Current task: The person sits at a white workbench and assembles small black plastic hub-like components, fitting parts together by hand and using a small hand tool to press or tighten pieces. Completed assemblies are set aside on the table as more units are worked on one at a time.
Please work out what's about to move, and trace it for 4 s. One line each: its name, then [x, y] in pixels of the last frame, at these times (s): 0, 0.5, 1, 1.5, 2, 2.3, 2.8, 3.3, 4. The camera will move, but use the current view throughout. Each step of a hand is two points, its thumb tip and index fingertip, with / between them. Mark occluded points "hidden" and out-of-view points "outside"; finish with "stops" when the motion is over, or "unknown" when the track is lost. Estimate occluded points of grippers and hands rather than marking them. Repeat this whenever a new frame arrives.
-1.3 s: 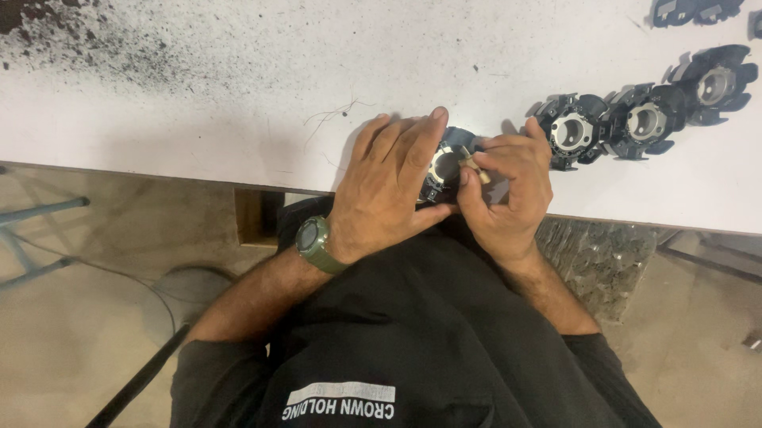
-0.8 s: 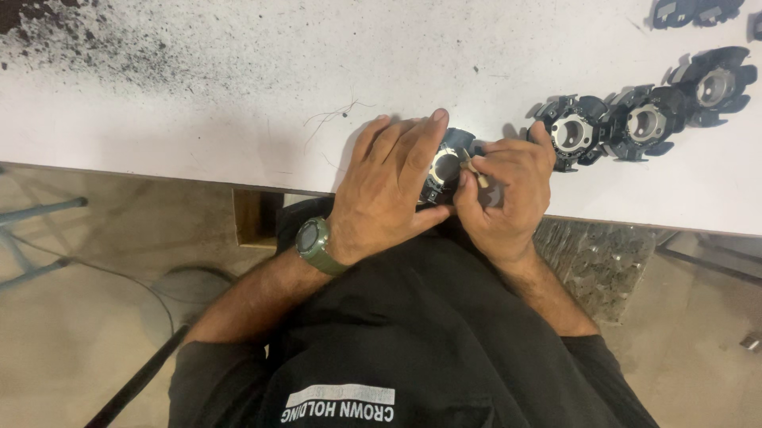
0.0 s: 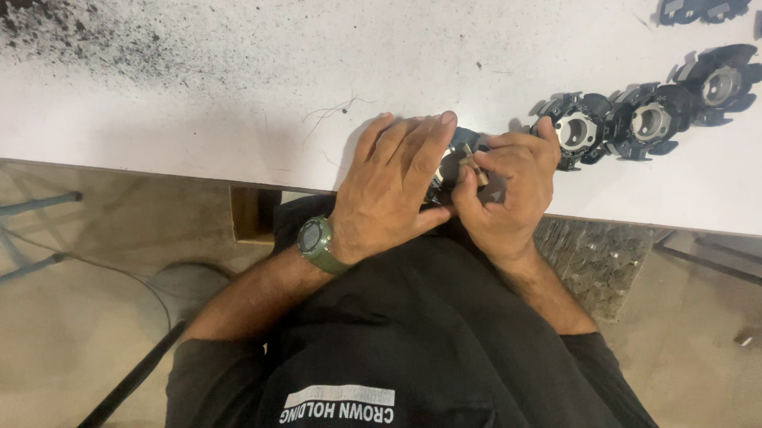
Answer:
small blade tool with taped handle: [474, 166] [473, 163] [481, 165] [477, 164] [481, 164] [483, 164] [477, 165] [482, 160] [553, 166]
right hand: [467, 165]/[480, 160] [467, 164]/[481, 157] [474, 164]/[489, 158] [472, 164]/[486, 157] [474, 164]/[488, 156] [479, 163]/[492, 158] [471, 165]/[483, 161] [477, 159]/[482, 156] [565, 177]/[587, 169]

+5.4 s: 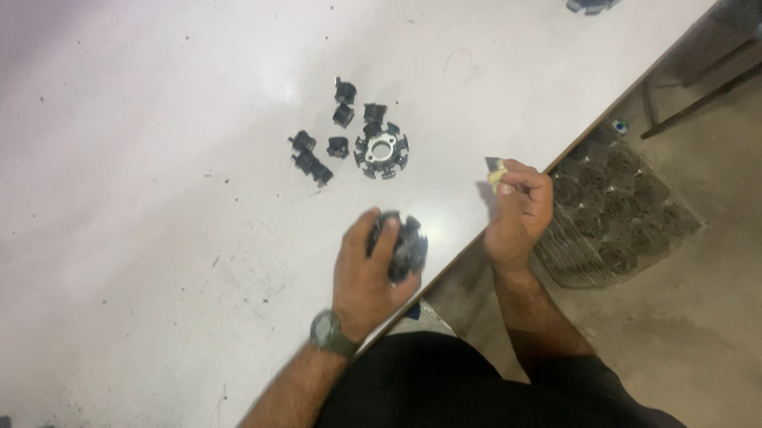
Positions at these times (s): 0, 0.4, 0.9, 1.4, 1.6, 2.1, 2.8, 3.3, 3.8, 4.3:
small blade tool with taped handle: [495, 174] [539, 144] [543, 121] [400, 192] [341, 221] [350, 229] [349, 244] [344, 260] [356, 256] [356, 326]
black hub with metal center: [396, 247] [468, 120] hidden hidden hidden hidden hidden hidden hidden hidden
black hub with metal center: hidden hidden outside outside outside [158, 357] [203, 318] [252, 364] [316, 356] [324, 353]
left hand: [414, 270]/[394, 221] [479, 196]/[463, 132] [382, 277]/[354, 240] outside outside outside [211, 358]/[171, 309] [283, 378]/[244, 311] [360, 353]/[285, 317] [352, 358]/[319, 342]
right hand: [507, 185]/[510, 177] [543, 157]/[546, 149] [541, 132]/[546, 121] [390, 188]/[390, 175] [349, 232]/[346, 220] [359, 240]/[357, 228] [359, 258]/[352, 246] [357, 270]/[351, 257] [361, 264]/[359, 250] [359, 328]/[355, 310]

